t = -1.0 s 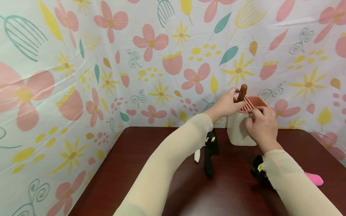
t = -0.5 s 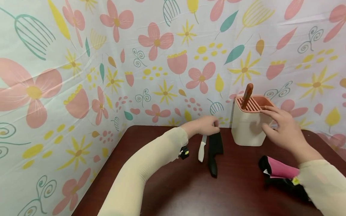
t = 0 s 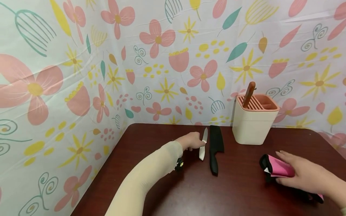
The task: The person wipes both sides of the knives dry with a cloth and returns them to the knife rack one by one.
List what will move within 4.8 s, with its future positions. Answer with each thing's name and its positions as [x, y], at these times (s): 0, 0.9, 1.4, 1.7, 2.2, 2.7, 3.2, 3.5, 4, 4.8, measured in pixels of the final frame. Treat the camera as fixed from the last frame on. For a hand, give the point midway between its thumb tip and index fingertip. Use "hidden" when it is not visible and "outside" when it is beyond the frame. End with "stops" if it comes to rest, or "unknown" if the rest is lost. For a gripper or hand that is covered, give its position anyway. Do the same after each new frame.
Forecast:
small white-handled knife: [204, 143] [201, 146] [197, 146] [193, 143] [187, 139] [188, 140] [192, 143] [189, 144] [194, 148] [195, 149]
pink and black cloth: [281, 170] [279, 170] [281, 169] [283, 166] [268, 151] [234, 128] [214, 123] [213, 123] [212, 127] [208, 133]
left hand: [208, 142] [207, 148] [204, 148] [202, 145] [201, 138] [204, 141] [208, 146] [210, 148] [213, 152] [213, 151]
right hand: [281, 164] [287, 171] [287, 169] [288, 165] [271, 145] [239, 123] [220, 122] [219, 122] [220, 125] [215, 134]

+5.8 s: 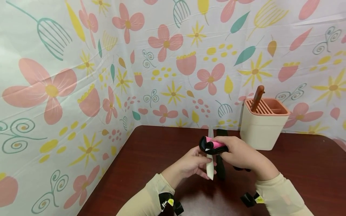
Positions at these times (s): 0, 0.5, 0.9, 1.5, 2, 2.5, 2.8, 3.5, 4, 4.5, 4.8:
pink and black cloth: [215, 146] [228, 136] [223, 132] [221, 135] [221, 132] [217, 136] [215, 141] [217, 147] [228, 132] [220, 133] [219, 134]
left hand: [219, 154] [220, 156] [223, 158] [223, 159] [223, 158] [222, 158] [220, 156] [220, 155] [223, 159] stops
right hand: [220, 148] [232, 133] [230, 130] [227, 135] [229, 131] [225, 136] [222, 142] [219, 148] [233, 130] [227, 133] [227, 135]

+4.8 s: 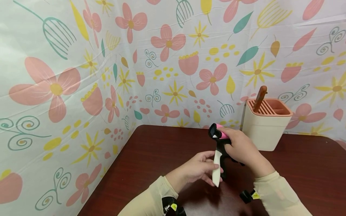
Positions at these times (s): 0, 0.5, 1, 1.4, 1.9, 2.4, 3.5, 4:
small white-handled knife: [217, 157] [214, 153] [211, 153] [210, 151] [206, 149] [204, 146] [199, 138] [199, 138]
pink and black cloth: [221, 134] [218, 138] [216, 142] [216, 141] [212, 141] [209, 144] [209, 155] [215, 160]
left hand: [227, 160] [224, 156] [221, 153] [219, 150] [213, 145] [213, 144] [206, 139] [206, 138]
right hand: [229, 135] [225, 139] [221, 143] [219, 141] [217, 140] [214, 144] [214, 157] [214, 157]

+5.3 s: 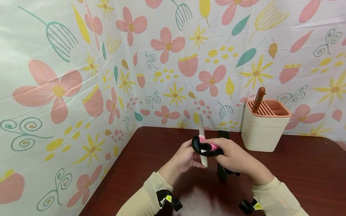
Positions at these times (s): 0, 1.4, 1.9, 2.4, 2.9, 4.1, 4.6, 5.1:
small white-handled knife: [202, 136] [204, 146] [205, 139] [202, 138] [201, 138] [199, 141] [201, 142] [204, 145]
pink and black cloth: [209, 147] [220, 143] [211, 143] [210, 151] [210, 159] [227, 157] [233, 148] [237, 138]
right hand: [216, 147] [220, 139] [213, 143] [215, 151] [215, 159] [224, 154] [233, 142] [237, 131]

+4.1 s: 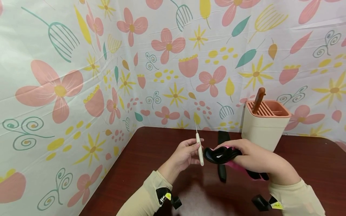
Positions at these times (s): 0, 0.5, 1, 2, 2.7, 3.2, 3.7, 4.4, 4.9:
small white-handled knife: [199, 141] [201, 142] [204, 145] [217, 155] [213, 153] [212, 156] [214, 153] [217, 157] [213, 155]
pink and black cloth: [227, 157] [233, 148] [237, 138] [222, 132] [216, 140] [216, 147] [229, 140] [221, 134] [216, 143]
left hand: [208, 142] [210, 147] [215, 149] [226, 160] [222, 156] [221, 153] [223, 158] [225, 161] [222, 156]
right hand: [224, 155] [233, 142] [237, 131] [229, 133] [223, 141] [222, 147] [231, 136] [228, 137] [221, 144]

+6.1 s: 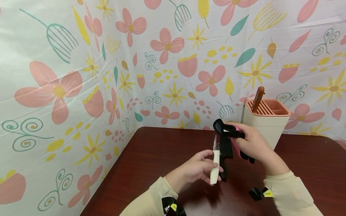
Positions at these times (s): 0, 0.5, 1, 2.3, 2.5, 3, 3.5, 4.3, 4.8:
small white-handled knife: [216, 155] [217, 156] [214, 153] [204, 146] [201, 137] [199, 139] [201, 139] [204, 147] [199, 137]
pink and black cloth: [231, 133] [221, 133] [218, 139] [211, 145] [211, 148] [210, 157] [220, 153] [211, 144] [209, 152]
left hand: [224, 159] [226, 161] [223, 157] [212, 144] [211, 142] [207, 140] [208, 140] [212, 144] [209, 140]
right hand: [235, 130] [229, 135] [224, 141] [218, 145] [218, 148] [218, 158] [218, 148] [215, 143] [215, 150]

